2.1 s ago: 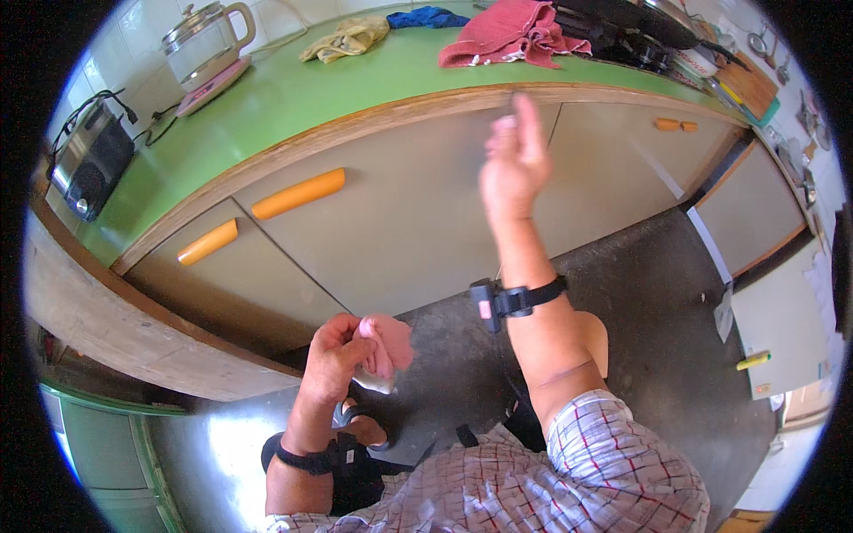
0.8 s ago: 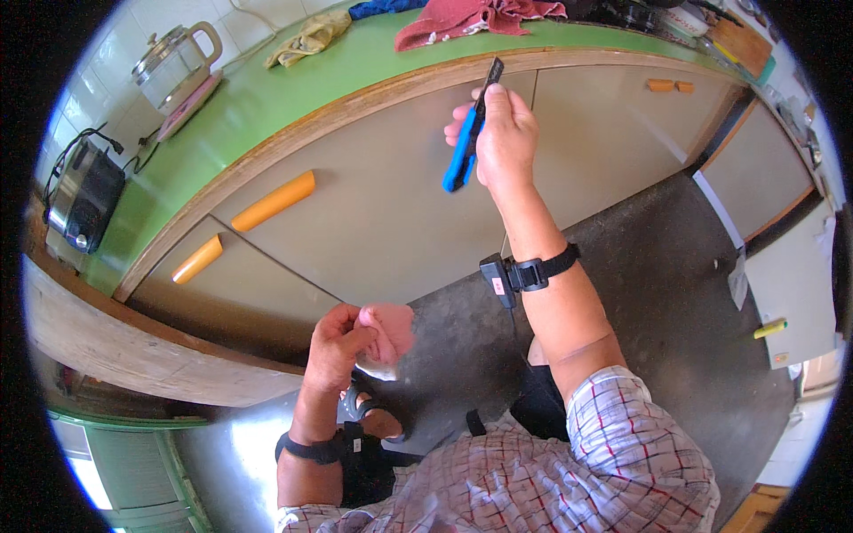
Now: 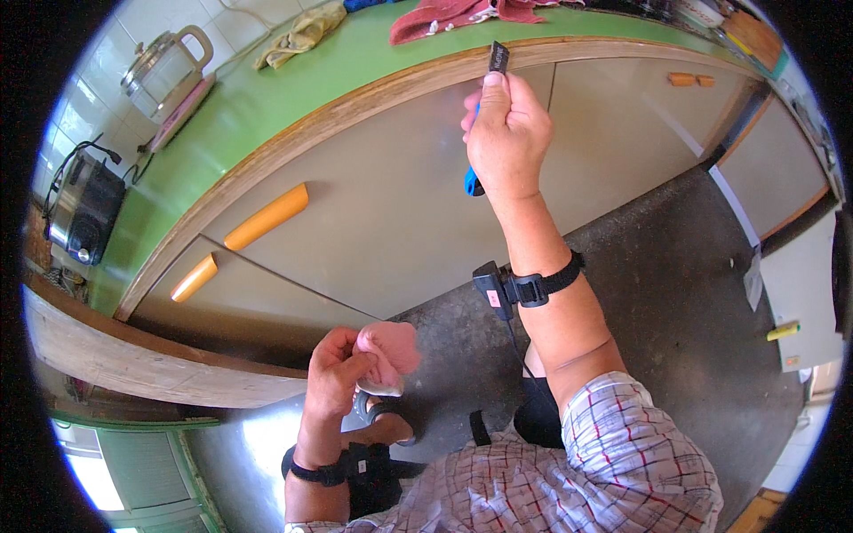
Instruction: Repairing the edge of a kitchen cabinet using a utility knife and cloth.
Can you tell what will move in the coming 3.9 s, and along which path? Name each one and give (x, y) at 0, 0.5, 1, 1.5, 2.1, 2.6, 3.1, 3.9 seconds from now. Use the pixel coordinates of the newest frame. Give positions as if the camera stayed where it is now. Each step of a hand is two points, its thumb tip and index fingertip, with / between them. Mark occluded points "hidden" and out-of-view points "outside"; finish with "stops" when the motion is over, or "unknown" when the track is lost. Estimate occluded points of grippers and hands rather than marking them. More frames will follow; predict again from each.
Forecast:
blue and black utility knife: (481, 117) (487, 73) (480, 73) (481, 126) (486, 71) (456, 142) (478, 133) (349, 128)
small pink and white cloth: (388, 356) (402, 353) (404, 351) (394, 346) (389, 360) (375, 355) (387, 353) (382, 353)
left hand: (370, 358)/(371, 343) (383, 347)/(385, 336) (389, 340)/(391, 331) (379, 338)/(379, 328) (372, 357)/(373, 346) (359, 353)/(361, 339) (369, 350)/(369, 338) (373, 345)/(373, 337)
right hand: (488, 77)/(476, 86) (479, 82)/(477, 98) (477, 82)/(474, 96) (489, 78)/(475, 92) (473, 85)/(471, 99) (484, 85)/(468, 101) (488, 79)/(469, 98) (366, 134)/(368, 148)

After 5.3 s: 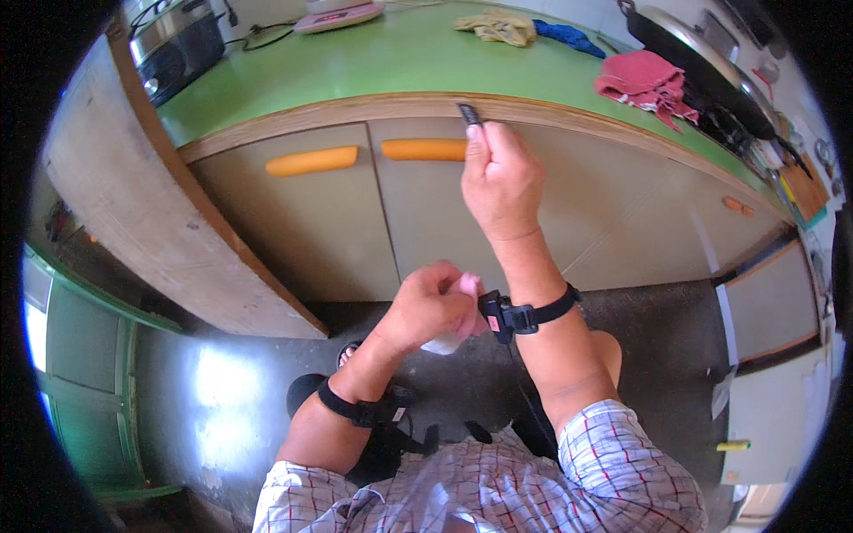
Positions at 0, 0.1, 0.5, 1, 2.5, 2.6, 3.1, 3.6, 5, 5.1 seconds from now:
blue and black utility knife: (472, 120) (493, 118) (536, 173) (536, 170) (610, 206) (618, 199) (619, 203) (620, 196) (624, 212) (608, 210)
small pink and white cloth: (457, 317) (457, 315) (460, 318) (463, 318) (467, 310) (467, 310) (470, 305) (470, 306) (473, 311) (472, 313)
right hand: (481, 127)/(485, 139) (514, 130)/(505, 138) (554, 129)/(536, 140) (542, 129)/(529, 139) (641, 175)/(631, 171) (649, 171)/(643, 166) (644, 170)/(651, 160) (645, 163)/(647, 159) (657, 162)/(660, 159) (639, 155)/(642, 153)

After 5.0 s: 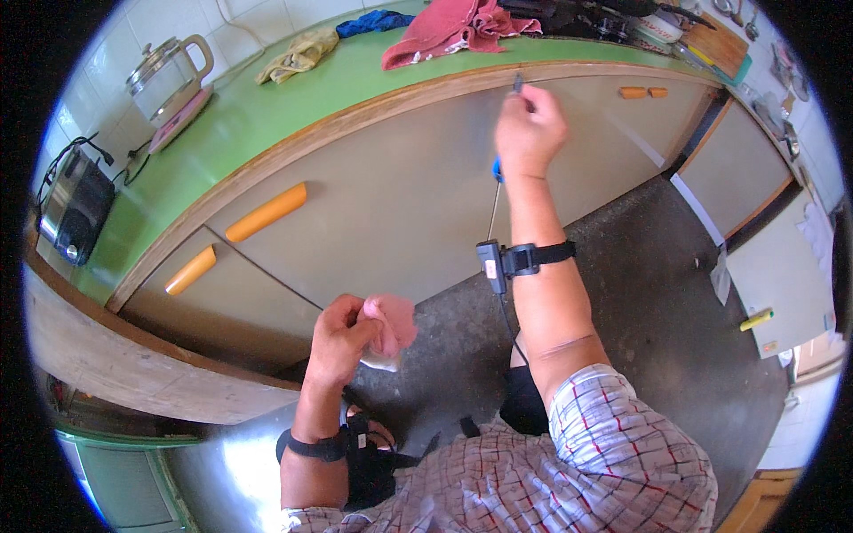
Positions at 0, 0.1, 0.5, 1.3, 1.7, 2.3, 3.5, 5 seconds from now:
blue and black utility knife: (498, 165) (474, 174) (492, 159) (470, 159) (445, 170) (409, 187) (393, 212) hidden
small pink and white cloth: (388, 330) (387, 333) (383, 337) (377, 341) (383, 338) (378, 333) (381, 346) (376, 352)
left hand: (375, 319)/(376, 314) (375, 323)/(376, 315) (373, 325)/(374, 317) (365, 328)/(364, 323) (370, 330)/(369, 320) (365, 326)/(365, 318) (372, 336)/(370, 331) (366, 324)/(365, 330)
right hand: (510, 97)/(512, 92) (482, 101)/(484, 97) (485, 98)/(486, 94) (498, 92)/(499, 89) (409, 122)/(411, 117) (424, 123)/(428, 114) (375, 123)/(371, 117) (284, 179)/(280, 180)

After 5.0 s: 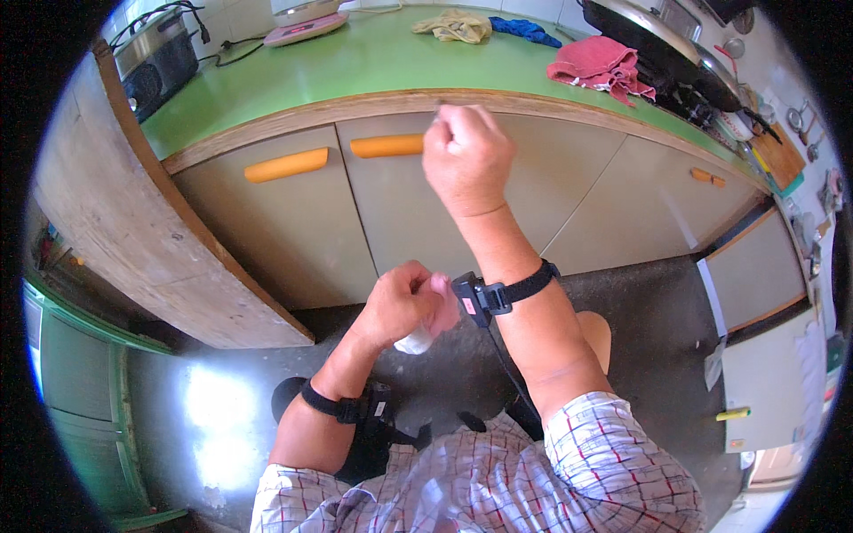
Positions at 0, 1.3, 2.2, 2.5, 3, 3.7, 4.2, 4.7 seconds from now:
blue and black utility knife: hidden (510, 310) (503, 339) (502, 344) (502, 340) (489, 306) (498, 304) (487, 263)
small pink and white cloth: (435, 314) (436, 326) (435, 320) (434, 322) (435, 320) (440, 363) (457, 358) (486, 342)
left hand: (437, 285)/(431, 291) (463, 286)/(452, 283) (458, 280)/(445, 279) (457, 284)/(443, 281) (460, 284)/(446, 283) (498, 348)/(477, 342) (500, 336)/(488, 326) (504, 290)/(502, 280)
right hand: (443, 122)/(442, 120) (498, 262)/(501, 263) (513, 273)/(496, 300) (496, 304)/(488, 303) (499, 288)/(490, 301) (513, 277)/(508, 269) (524, 274)/(487, 287) (505, 280)/(471, 296)

